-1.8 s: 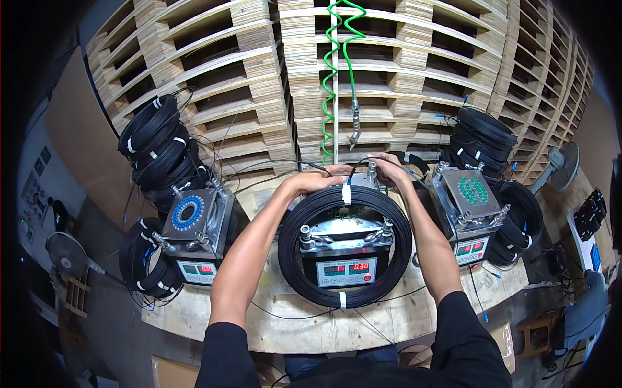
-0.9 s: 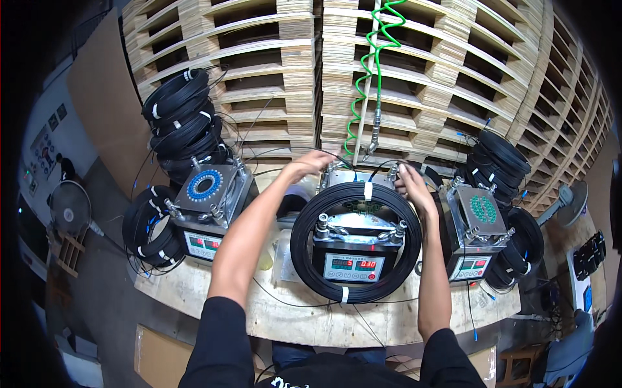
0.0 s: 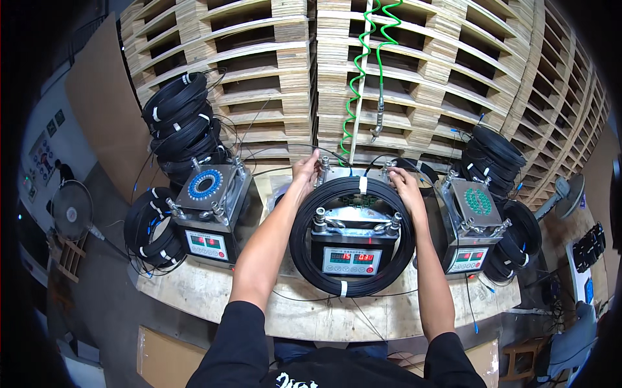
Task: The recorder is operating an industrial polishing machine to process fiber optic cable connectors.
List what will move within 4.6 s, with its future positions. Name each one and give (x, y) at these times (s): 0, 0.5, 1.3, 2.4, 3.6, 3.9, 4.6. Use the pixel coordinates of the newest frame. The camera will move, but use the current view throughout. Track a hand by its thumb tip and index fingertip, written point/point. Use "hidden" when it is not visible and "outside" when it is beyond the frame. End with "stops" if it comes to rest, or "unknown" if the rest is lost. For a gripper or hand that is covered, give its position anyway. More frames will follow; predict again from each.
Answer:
left hand: (317, 151)/(319, 156) (305, 155)/(301, 151) (314, 226)/(315, 220) (307, 225)/(305, 224) (305, 221)/(303, 219) (307, 224)/(304, 222) (288, 257)/(291, 244)
right hand: (391, 172)/(388, 169) (386, 170)/(382, 168) (399, 224)/(401, 212) (406, 224)/(411, 233) (367, 267)/(380, 246) (365, 270)/(378, 243) (400, 273)/(414, 258)

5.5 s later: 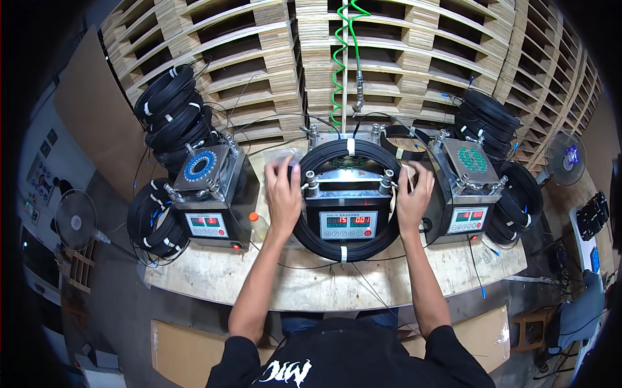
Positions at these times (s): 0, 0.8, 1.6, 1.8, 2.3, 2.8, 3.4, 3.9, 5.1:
left hand: (297, 167)/(293, 158) (304, 133)/(305, 139) (296, 134)/(303, 136) (294, 149)/(307, 156) (298, 142)/(302, 147) (285, 217)/(292, 207) (290, 249)/(293, 243) (242, 211)/(252, 202) (349, 144)/(352, 134)
right hand: (406, 170)/(411, 163) (402, 128)/(402, 124) (387, 126)/(386, 126) (394, 139)/(383, 140) (396, 138)/(385, 143) (400, 237)/(399, 231) (425, 274)/(412, 272) (527, 214)/(526, 200) (400, 155)/(389, 142)

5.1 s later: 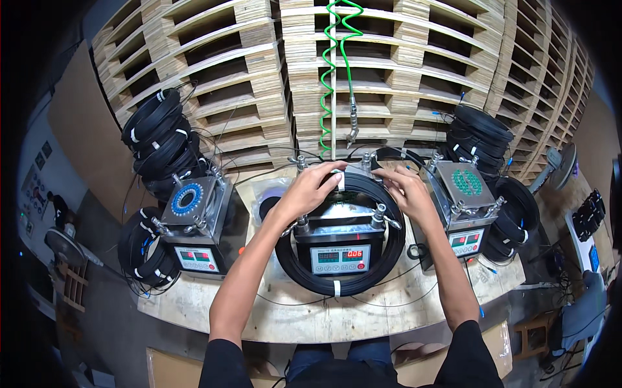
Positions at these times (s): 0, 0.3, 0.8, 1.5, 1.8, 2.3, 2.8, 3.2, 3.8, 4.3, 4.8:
right hand: (393, 185)/(382, 171) (375, 179)/(361, 167) (380, 175)/(352, 167) (368, 175)/(362, 170) (357, 173)/(352, 168) (365, 174)/(355, 168) (366, 174)/(357, 168) (383, 182)/(372, 175) (364, 172)/(353, 166) (394, 186)/(386, 174) (363, 169)/(348, 165)

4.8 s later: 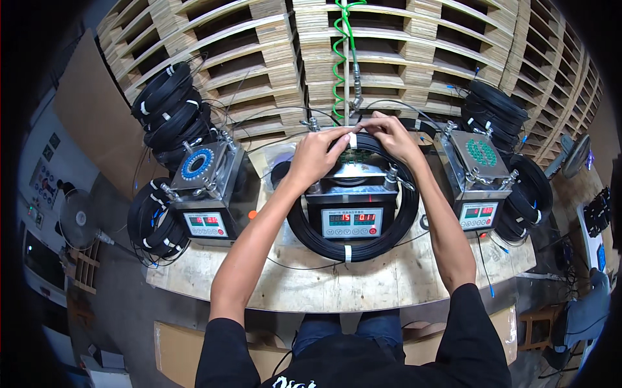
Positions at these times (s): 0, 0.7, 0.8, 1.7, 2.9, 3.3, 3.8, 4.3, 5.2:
left hand: (347, 139)/(348, 131) (293, 164)/(302, 155) (287, 175)/(294, 162) (301, 158)/(303, 152) (310, 131)/(307, 130) (311, 149)/(312, 145) (301, 155)/(300, 153) (300, 138)/(298, 143) (308, 125)/(310, 132)
right hand: (374, 133)/(359, 129) (402, 147)/(388, 147) (411, 151)/(399, 149) (413, 144)/(410, 151) (395, 120)/(395, 122) (389, 125)/(385, 133) (384, 125)/(382, 131) (388, 127)/(385, 132) (380, 123)/(377, 130)

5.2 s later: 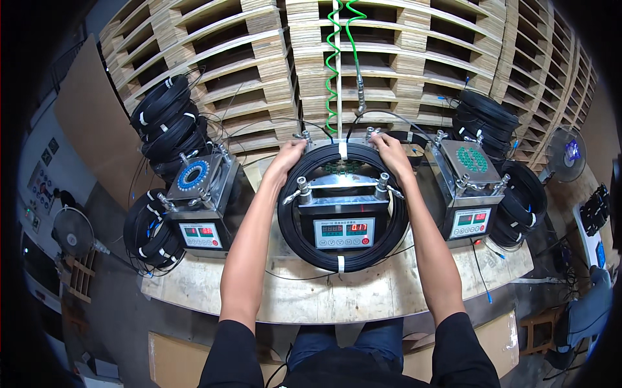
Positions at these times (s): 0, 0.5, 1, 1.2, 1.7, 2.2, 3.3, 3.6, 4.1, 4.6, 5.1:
left hand: (304, 137)/(305, 144) (309, 128)/(313, 145) (314, 130)/(315, 141) (315, 129)/(318, 147) (313, 129)/(315, 145) (316, 129)/(315, 143) (314, 130)/(312, 139) (314, 131)/(313, 143) stops
right hand: (373, 134)/(371, 142) (379, 122)/(372, 138) (371, 122)/(368, 134) (373, 122)/(369, 136) (374, 121)/(370, 137) (374, 122)/(369, 137) (372, 123)/(370, 135) (372, 122)/(368, 138) (373, 123)/(370, 137) (380, 122)/(373, 133) (379, 123)/(371, 137)

